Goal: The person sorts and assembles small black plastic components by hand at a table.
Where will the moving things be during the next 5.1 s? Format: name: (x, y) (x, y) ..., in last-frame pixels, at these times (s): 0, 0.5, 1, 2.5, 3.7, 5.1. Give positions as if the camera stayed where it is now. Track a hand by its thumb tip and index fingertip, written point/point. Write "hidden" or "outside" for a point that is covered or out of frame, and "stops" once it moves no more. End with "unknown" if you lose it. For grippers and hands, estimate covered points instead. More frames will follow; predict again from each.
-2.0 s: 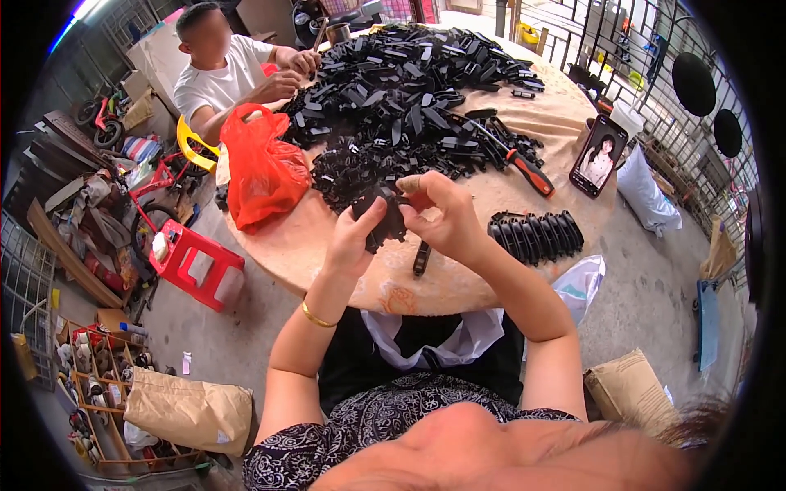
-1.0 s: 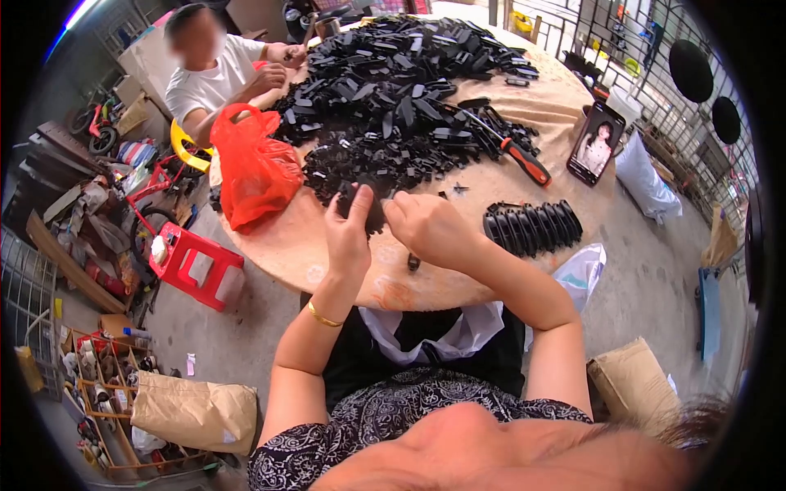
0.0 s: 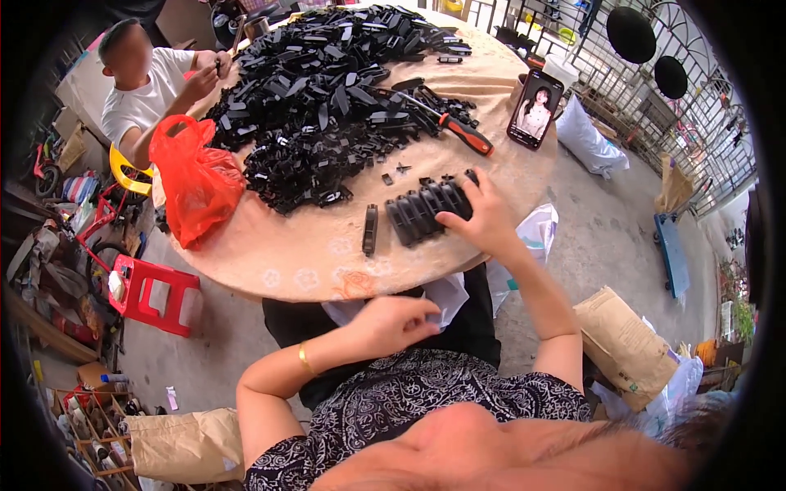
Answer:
long row of black plastic clips: (431, 209) (395, 217) (395, 219) (396, 218) (406, 214) (417, 208)
stack of black plastic clips: hidden hidden (352, 234) (333, 173) (351, 232) (335, 166)
left hand: (429, 337)/(432, 316) (370, 243)/(342, 211) (366, 252)/(342, 213) (330, 137)/(336, 133) (368, 239)/(346, 210) (335, 140)/(330, 147)
right hand: (442, 216)/(463, 177) (359, 165)/(355, 147) (363, 148)/(356, 139) (349, 165)/(350, 156) (364, 178)/(361, 168) (354, 164)/(356, 151)

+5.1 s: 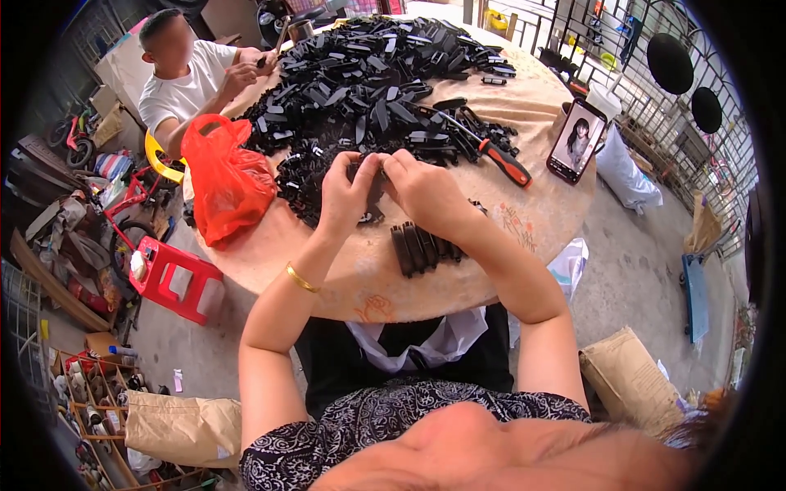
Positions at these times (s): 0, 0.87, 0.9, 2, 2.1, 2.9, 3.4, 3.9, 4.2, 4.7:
stack of black plastic clips: (370, 184) (343, 177) (350, 180) (371, 178) (368, 183) (362, 185) (357, 185) (340, 193) (428, 331) hidden
left hand: (372, 157)/(366, 163) (359, 160)/(357, 159) (364, 165)/(362, 160) (383, 172)/(388, 165) (385, 182)/(389, 163) (358, 162)/(365, 157) (368, 169)/(354, 151) (336, 160)/(325, 150) (434, 338)/(448, 318) (435, 252)/(413, 236)
right hand: (389, 184)/(392, 172) (407, 166)/(403, 152) (418, 151)/(413, 140) (385, 171)/(382, 157) (382, 173)/(379, 158) (387, 183)/(383, 168) (383, 203)/(387, 195) (371, 220)/(368, 204) (443, 150)/(440, 141) (418, 187)/(413, 170)

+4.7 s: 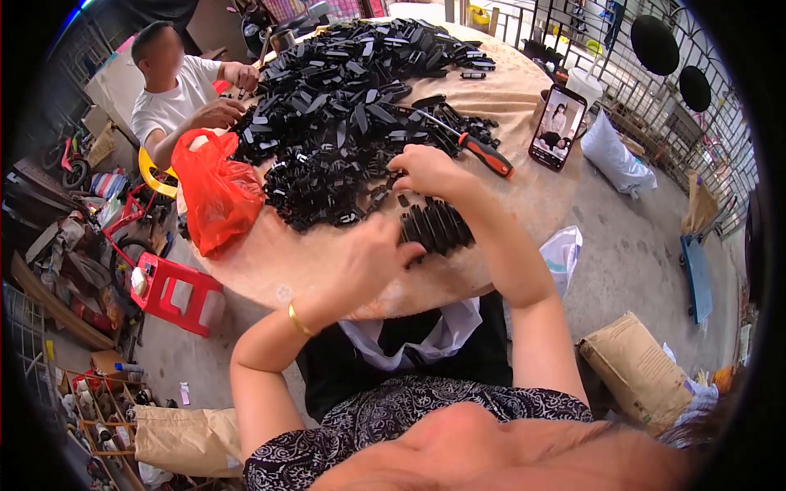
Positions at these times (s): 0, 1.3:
left hand: (419, 248)/(396, 234) (340, 152)/(358, 152)
right hand: (400, 186)/(394, 170) (383, 156)/(372, 138)

